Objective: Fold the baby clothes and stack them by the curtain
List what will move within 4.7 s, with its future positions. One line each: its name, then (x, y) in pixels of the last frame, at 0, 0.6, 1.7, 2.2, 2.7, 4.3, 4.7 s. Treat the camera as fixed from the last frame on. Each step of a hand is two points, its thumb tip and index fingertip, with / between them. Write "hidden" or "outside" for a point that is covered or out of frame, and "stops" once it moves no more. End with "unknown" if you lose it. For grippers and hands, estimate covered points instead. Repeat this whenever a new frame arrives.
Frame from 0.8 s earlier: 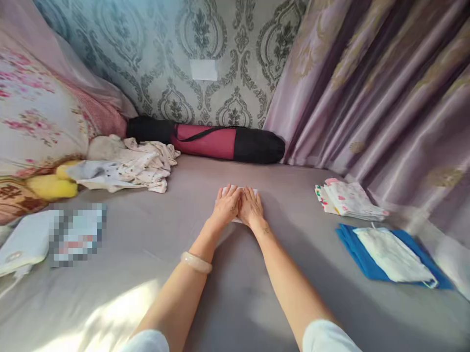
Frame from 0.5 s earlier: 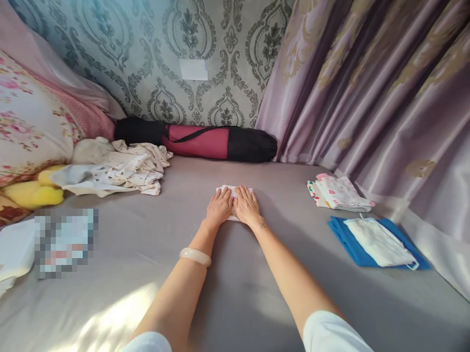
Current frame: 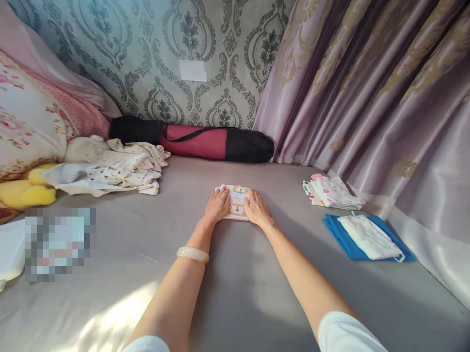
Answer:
folded white baby garment with orange prints: (236, 202) (236, 202) (235, 201) (239, 192) (250, 196) (247, 201) (250, 202)
left hand: (229, 197)/(231, 191) (203, 183)/(211, 182) unknown
right hand: (246, 198)/(251, 191) (233, 197)/(238, 188) (244, 196)/(245, 200) (241, 194)/(242, 184) (247, 204)/(243, 189) (257, 202)/(260, 206) (254, 205)/(261, 210)

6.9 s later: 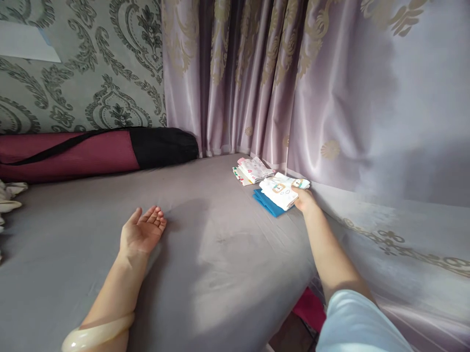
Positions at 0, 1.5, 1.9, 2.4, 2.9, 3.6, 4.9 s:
white speckled long-sleeved baby shirt: outside outside outside outside outside (146, 198) (188, 211)
left hand: (143, 212)/(154, 207) (175, 214)/(174, 210) (148, 216)/(155, 214) outside outside (69, 160)/(84, 149) (148, 213)/(150, 218)
right hand: (290, 187)/(290, 183) (231, 192)/(229, 179) (181, 209)/(183, 201) stops

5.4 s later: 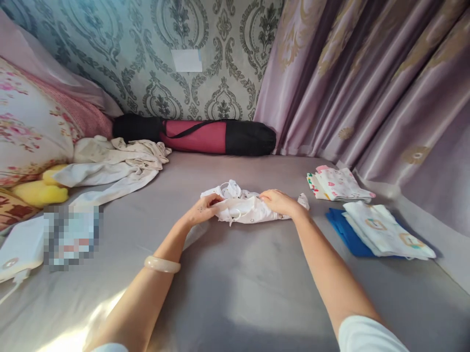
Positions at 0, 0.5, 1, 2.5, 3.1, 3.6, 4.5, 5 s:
white speckled long-sleeved baby shirt: (246, 207) (247, 210) (244, 194) (244, 164) (235, 161) (236, 155) (243, 166) (234, 219)
right hand: (264, 198)/(262, 205) (270, 207)/(274, 209) (281, 157)/(282, 159) (279, 156)/(277, 159) (279, 132)/(275, 133) (282, 129)/(276, 132) (293, 133)/(289, 135) (324, 149)/(306, 146)

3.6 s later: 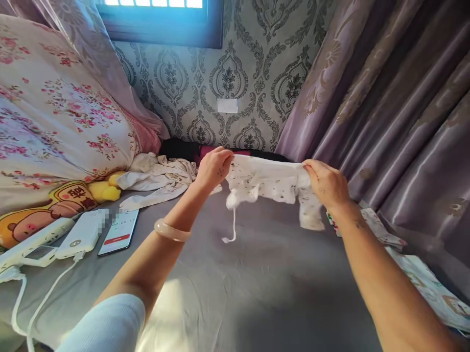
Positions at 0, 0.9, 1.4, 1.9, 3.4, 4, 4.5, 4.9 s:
white speckled long-sleeved baby shirt: (266, 182) (270, 190) (269, 222) (248, 244) (249, 224) (247, 224) (248, 225) (244, 223)
left hand: (232, 157)/(234, 159) (235, 159)/(234, 162) (212, 169)/(217, 162) (222, 203)/(224, 205) (207, 211)/(197, 212) (204, 213)/(197, 214) (198, 206)/(200, 205) (202, 193)/(204, 189)
right hand: (304, 166)/(299, 168) (314, 171)/(310, 171) (341, 187)/(326, 183) (280, 211)/(275, 213) (294, 255)/(292, 246) (314, 223)/(314, 221) (319, 225)/(316, 225) (252, 214)/(252, 208)

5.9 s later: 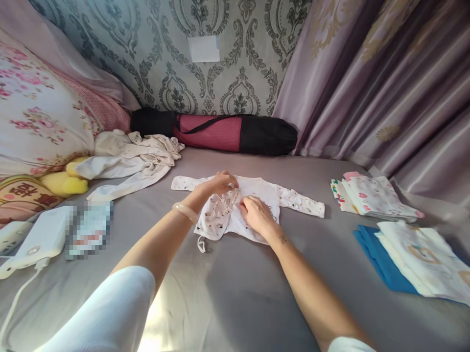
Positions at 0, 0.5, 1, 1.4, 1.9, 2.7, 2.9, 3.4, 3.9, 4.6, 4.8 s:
left hand: (231, 188)/(238, 188) (231, 185)/(237, 187) (230, 183)/(236, 179) (233, 219)/(230, 215) (238, 213)/(239, 218) (204, 205)/(205, 209) (213, 209)/(211, 215) (214, 211)/(211, 217) (211, 213)/(208, 216) (187, 186)/(182, 186) (182, 183)/(180, 183)
right hand: (240, 206)/(238, 206) (245, 218)/(243, 218) (246, 211)/(247, 213) (243, 211)/(243, 214) (245, 207)/(245, 210) (240, 219)/(248, 228) (245, 192)/(246, 199) (234, 188)/(236, 191) (242, 183)/(242, 182) (232, 174)/(229, 173) (233, 173)/(231, 174)

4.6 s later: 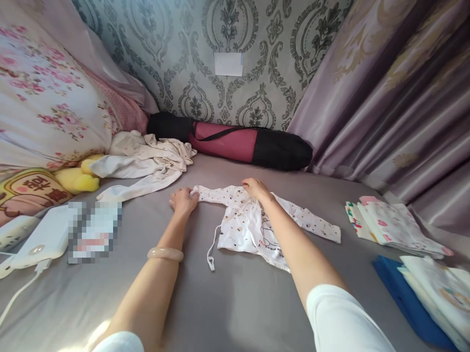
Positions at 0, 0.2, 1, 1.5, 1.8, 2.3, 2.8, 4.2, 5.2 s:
left hand: (197, 194)/(192, 194) (193, 191)/(190, 191) (237, 199)/(239, 201) (258, 203)/(259, 205) (256, 201)/(257, 201) (249, 202)/(249, 203) (246, 249)/(243, 246) (244, 234)/(243, 234) (227, 237)/(219, 235)
right hand: (244, 186)/(240, 184) (245, 185)/(242, 186) (251, 222)/(251, 223) (254, 234)/(250, 234) (257, 228)/(255, 231) (272, 225)/(269, 232) (287, 268)/(282, 262) (287, 224)/(282, 225) (251, 220)/(242, 220)

